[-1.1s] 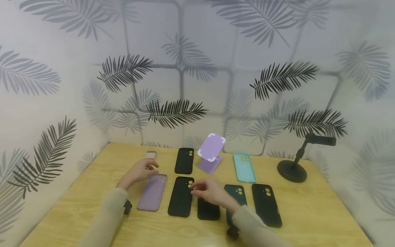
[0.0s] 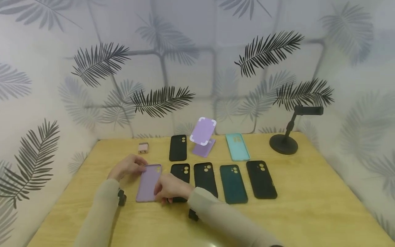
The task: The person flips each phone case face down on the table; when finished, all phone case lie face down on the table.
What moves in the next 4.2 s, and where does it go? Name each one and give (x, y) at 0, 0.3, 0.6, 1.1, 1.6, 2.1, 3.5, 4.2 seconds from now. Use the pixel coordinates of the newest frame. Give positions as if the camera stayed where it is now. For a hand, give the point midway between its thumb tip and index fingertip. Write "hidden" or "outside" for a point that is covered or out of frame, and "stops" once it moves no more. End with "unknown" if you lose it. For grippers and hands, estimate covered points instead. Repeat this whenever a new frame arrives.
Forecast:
lavender phone case: (149, 183) (149, 182) (149, 180) (156, 178) (149, 184) stops
black phone case: (180, 178) (180, 178) (180, 178) (180, 178) (180, 178) (180, 178) (180, 178) (168, 185)
left hand: (152, 164) (152, 162) (154, 157) (161, 159) (154, 166) (156, 162) (175, 164) (173, 160)
right hand: (160, 191) (159, 193) (156, 186) (160, 181) (159, 181) (165, 177) (184, 187) (178, 184)

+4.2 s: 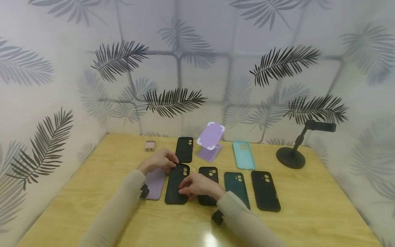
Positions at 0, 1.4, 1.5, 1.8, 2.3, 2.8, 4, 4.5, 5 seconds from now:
left hand: (179, 161) (183, 162) (183, 163) (182, 166) (181, 166) (180, 154) (181, 150) (180, 148) (183, 142)
right hand: (182, 186) (187, 180) (187, 181) (188, 178) (189, 173) (191, 164) (193, 157) (189, 158) (187, 154)

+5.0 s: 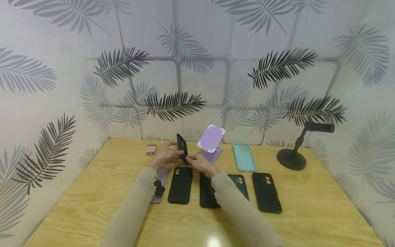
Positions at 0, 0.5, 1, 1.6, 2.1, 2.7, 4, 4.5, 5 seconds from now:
left hand: (183, 145) (186, 148) (186, 153) (183, 155) (181, 155) (191, 154) (203, 166) (206, 161) (209, 165)
right hand: (187, 157) (188, 151) (190, 151) (193, 154) (193, 157) (200, 156) (210, 172) stops

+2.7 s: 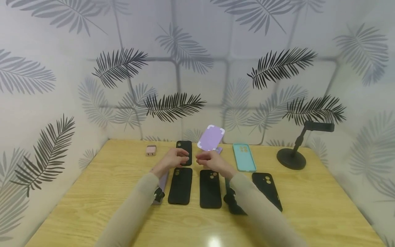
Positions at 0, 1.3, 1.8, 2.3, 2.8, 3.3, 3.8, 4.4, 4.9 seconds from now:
left hand: (190, 154) (203, 166) (206, 161) (209, 165) (209, 170) (205, 172) (204, 172) (207, 166) (221, 175)
right hand: (199, 156) (209, 172) (205, 172) (207, 170) (211, 170) (217, 171) (218, 174) (227, 171) (241, 178)

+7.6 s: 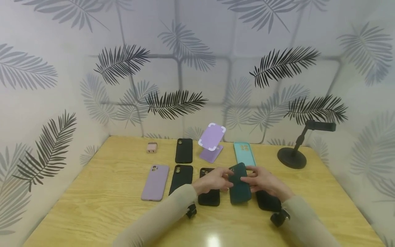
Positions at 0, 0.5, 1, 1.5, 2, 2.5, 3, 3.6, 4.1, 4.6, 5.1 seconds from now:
left hand: (232, 175) (230, 176) (230, 175) (231, 166) (233, 157) (234, 159) (235, 159) (236, 154) (240, 155) (238, 160) (236, 161)
right hand: (240, 168) (240, 175) (241, 177) (243, 169) (248, 160) (251, 160) (249, 160) (244, 156) (242, 152) (247, 149) (250, 152)

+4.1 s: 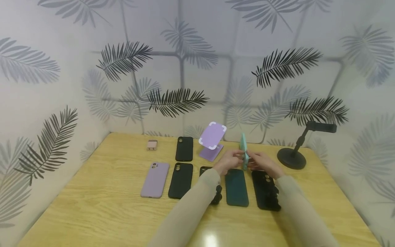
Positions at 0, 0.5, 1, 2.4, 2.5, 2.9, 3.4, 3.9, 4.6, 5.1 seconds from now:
left hand: (240, 154) (238, 159) (236, 161) (238, 156) (242, 159) (250, 173) (252, 181) (256, 178) (255, 172) (260, 180)
right hand: (243, 151) (247, 148) (250, 152) (259, 159) (261, 163) (263, 172) (266, 180) (265, 178) (255, 172) (257, 173)

